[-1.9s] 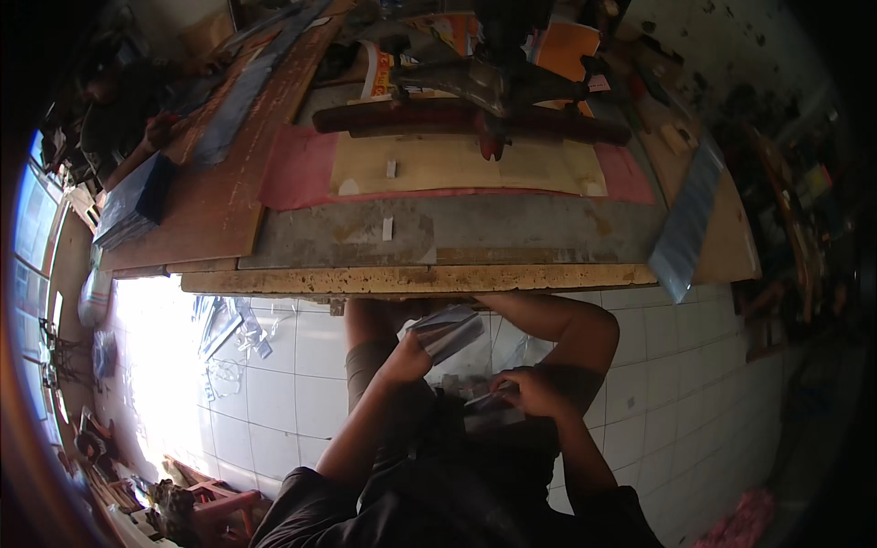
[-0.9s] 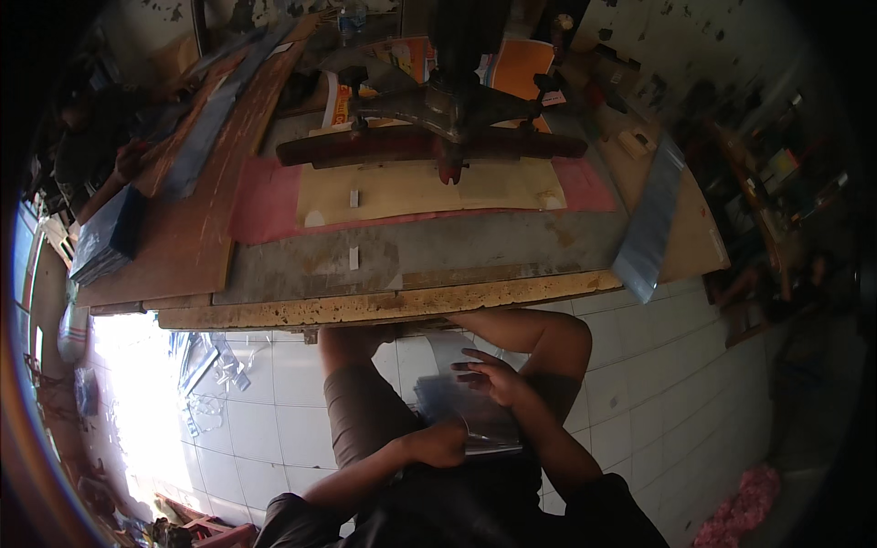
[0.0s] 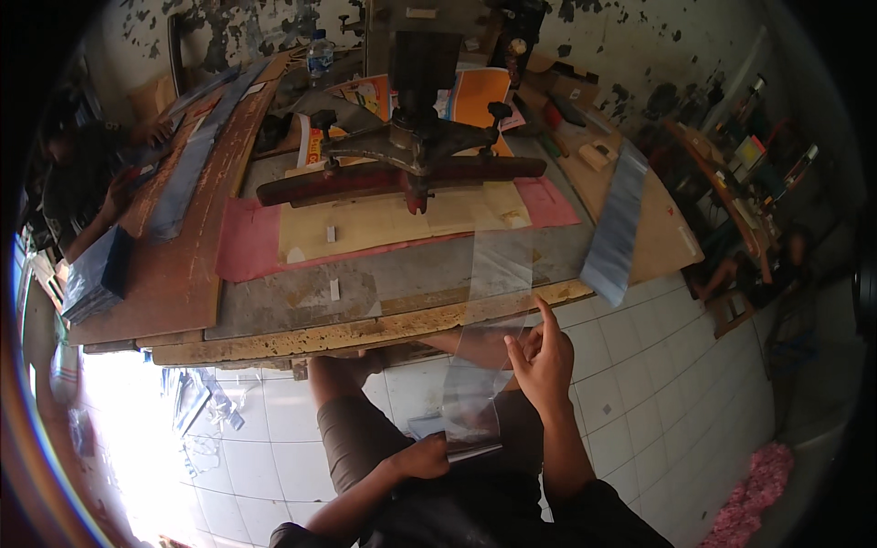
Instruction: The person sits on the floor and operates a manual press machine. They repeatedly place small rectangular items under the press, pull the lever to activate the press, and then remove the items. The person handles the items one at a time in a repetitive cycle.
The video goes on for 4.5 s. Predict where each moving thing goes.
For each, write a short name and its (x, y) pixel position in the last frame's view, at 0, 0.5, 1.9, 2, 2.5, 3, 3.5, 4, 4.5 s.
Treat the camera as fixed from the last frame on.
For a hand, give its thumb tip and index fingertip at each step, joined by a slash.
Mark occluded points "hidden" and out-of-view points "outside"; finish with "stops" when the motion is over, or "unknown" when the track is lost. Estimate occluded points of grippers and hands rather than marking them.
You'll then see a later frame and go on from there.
folded clear plastic sheeting: (476, 397) (472, 396) (463, 393) (457, 397) (445, 406) (410, 397) (410, 396) (425, 412) (421, 395)
left hand: (442, 458)/(471, 439) (440, 460)/(470, 442) (433, 449)/(458, 430) (431, 450)/(456, 432) (433, 447)/(460, 430) (401, 394)/(414, 379) (403, 403)/(417, 388) (410, 415)/(432, 394) (415, 409)/(429, 391)
right hand: (514, 342)/(534, 309) (485, 259)/(495, 239) (489, 264)/(488, 260) (485, 299)/(483, 294) (451, 396)/(449, 390) (495, 499)/(491, 497) (484, 465)/(470, 447) (511, 444)/(491, 441) (418, 245)/(405, 245)

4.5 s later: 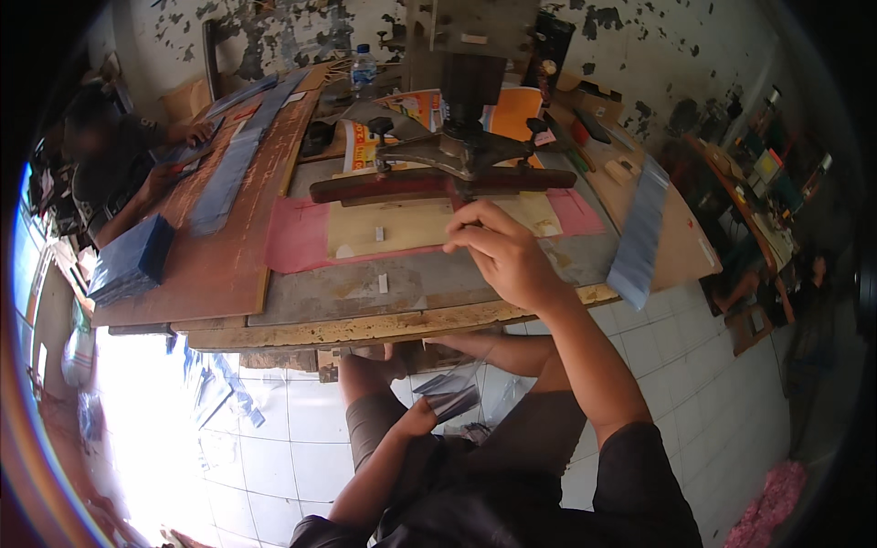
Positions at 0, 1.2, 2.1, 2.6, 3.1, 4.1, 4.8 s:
left hand: (445, 409)/(459, 392) (433, 424)/(448, 402) stops
right hand: (467, 243)/(457, 242) (407, 269)/(414, 234) (407, 265)/(412, 231) (406, 266)/(412, 229) (406, 265)/(411, 230) (487, 339)/(512, 321) (490, 341)/(512, 324)

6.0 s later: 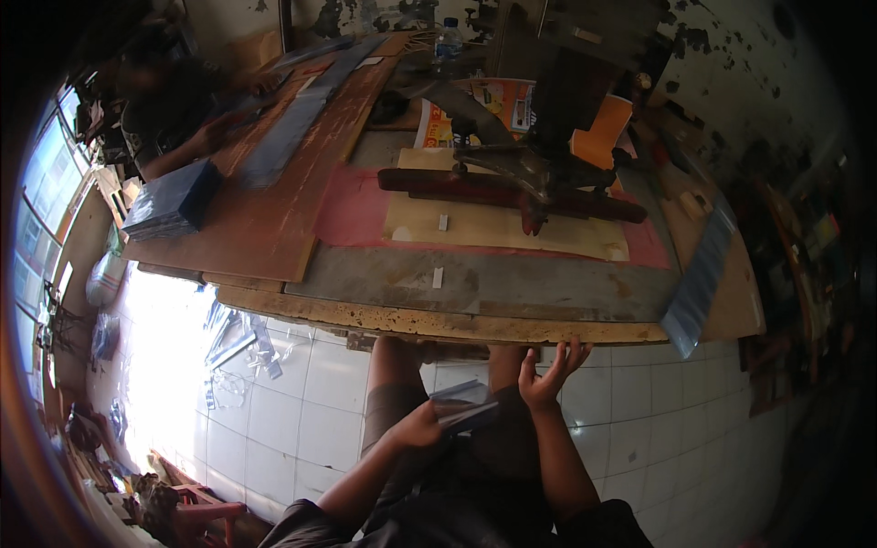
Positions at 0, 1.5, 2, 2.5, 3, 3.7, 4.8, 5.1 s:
right hand: (532, 354)/(561, 341) (481, 200)/(483, 187) (482, 202)/(488, 193) (509, 294)/(504, 265) (544, 363)/(568, 341) (536, 352)/(563, 342) stops

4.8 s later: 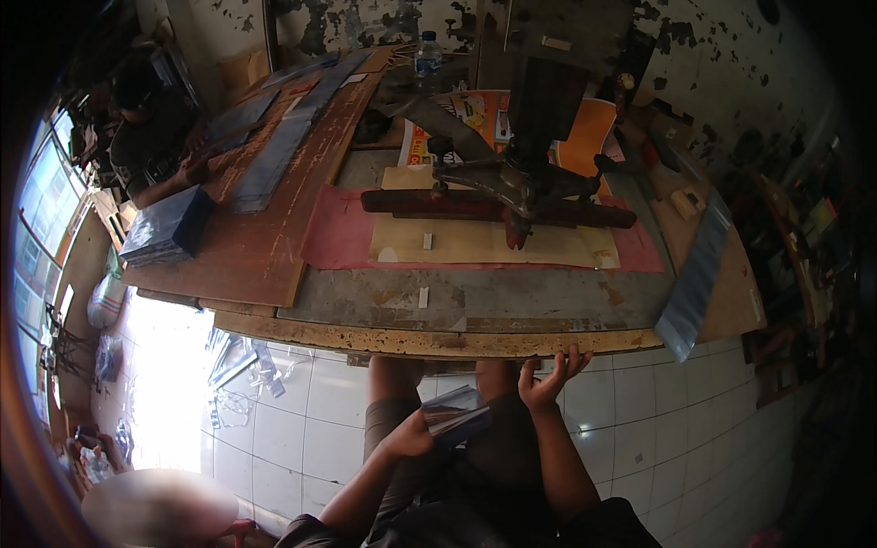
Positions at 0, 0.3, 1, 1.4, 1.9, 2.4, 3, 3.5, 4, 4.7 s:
folded clear plastic sheeting: (455, 415) (455, 416) (464, 408) (467, 408) stops
left hand: (449, 429)/(465, 411) (451, 429)/(469, 412) (457, 415)/(473, 399) (464, 417)/(482, 402) (457, 420)/(479, 405) stops
right hand: (532, 361)/(559, 353) (532, 361)/(559, 352) (549, 370)/(562, 351) (481, 278)/(487, 246) (469, 214)/(477, 199) (470, 211)/(475, 202) (469, 255)/(468, 229) (464, 283)/(472, 246) (463, 275)/(471, 239) (463, 277)/(469, 238)

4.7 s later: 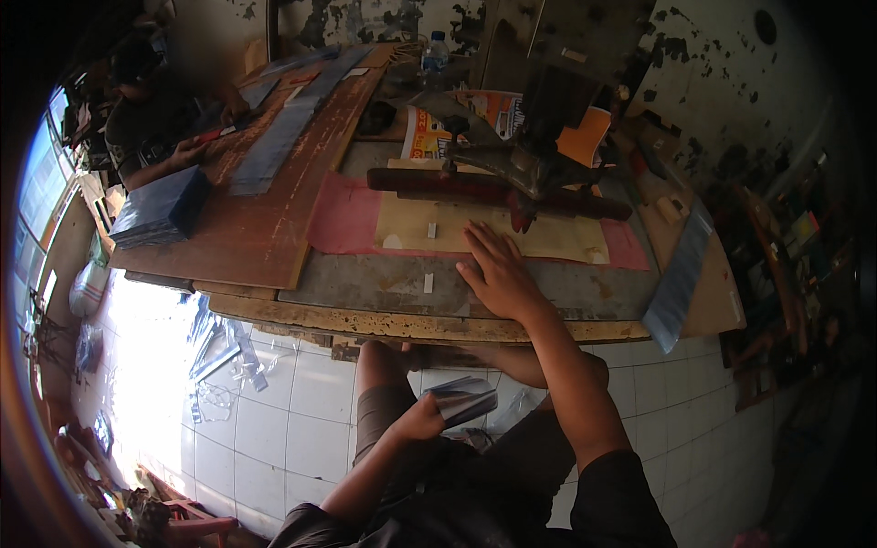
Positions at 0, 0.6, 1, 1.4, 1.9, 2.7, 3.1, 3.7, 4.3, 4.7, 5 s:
folded clear plastic sheeting: (465, 400) (462, 401) (460, 402) (456, 404) (456, 402) (456, 400) (456, 400) (461, 406) (465, 409) (471, 423) (477, 433)
left hand: (454, 413)/(469, 399) (450, 415)/(467, 397) (453, 412)/(473, 396) (446, 416)/(468, 397) (448, 415)/(463, 397) (449, 415)/(462, 396) (447, 415)/(465, 396) (454, 413)/(469, 397) (454, 418)/(472, 402) (461, 434)/(480, 419) (454, 447)/(488, 431)
right hand: (463, 267)/(470, 230) (462, 269)/(471, 230) (463, 267)/(472, 232) (484, 353)/(488, 314) (500, 363)/(512, 341) (501, 359)/(513, 347) (501, 359)/(511, 346) (525, 380)/(527, 361) (496, 363)/(490, 348) (504, 411)/(496, 394) (509, 414)/(497, 393)

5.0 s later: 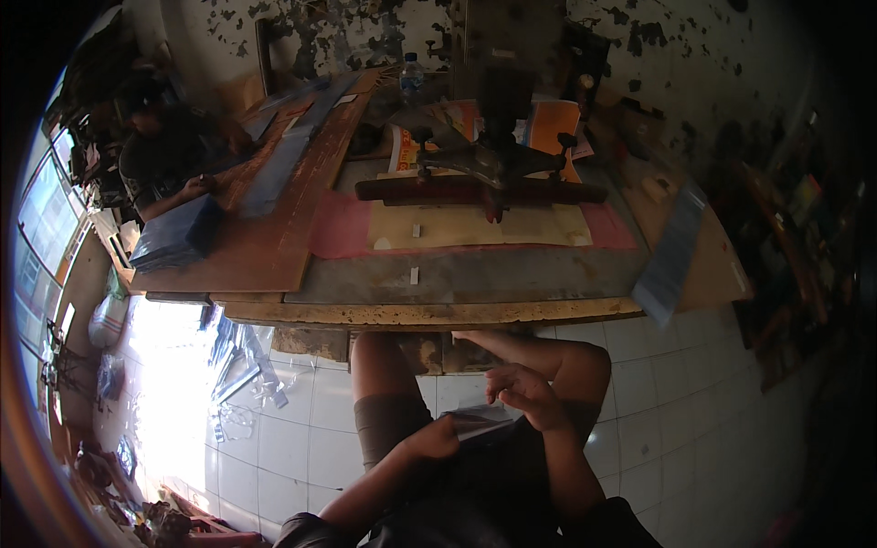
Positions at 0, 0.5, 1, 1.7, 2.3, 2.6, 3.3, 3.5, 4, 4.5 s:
folded clear plastic sheeting: (480, 423) (479, 403) (465, 372) (485, 386) (484, 384) (499, 405) (511, 409) stops
left hand: (458, 439)/(491, 421) (478, 419)/(499, 404) (459, 372)/(469, 355) (475, 402)/(490, 385) (480, 401)/(494, 378) (490, 419)/(513, 401) (489, 438)/(511, 422) (489, 436)/(510, 423) (488, 436)/(515, 418) (501, 427)/(523, 395)
right hand: (500, 395)/(488, 376) (514, 394)/(511, 390) (514, 413)/(501, 405) (511, 370)/(503, 361) (513, 369)/(497, 377) (518, 365)/(504, 381) (545, 354)/(521, 359) (536, 358)/(517, 360) (544, 355)/(537, 347) (558, 349)/(551, 340)

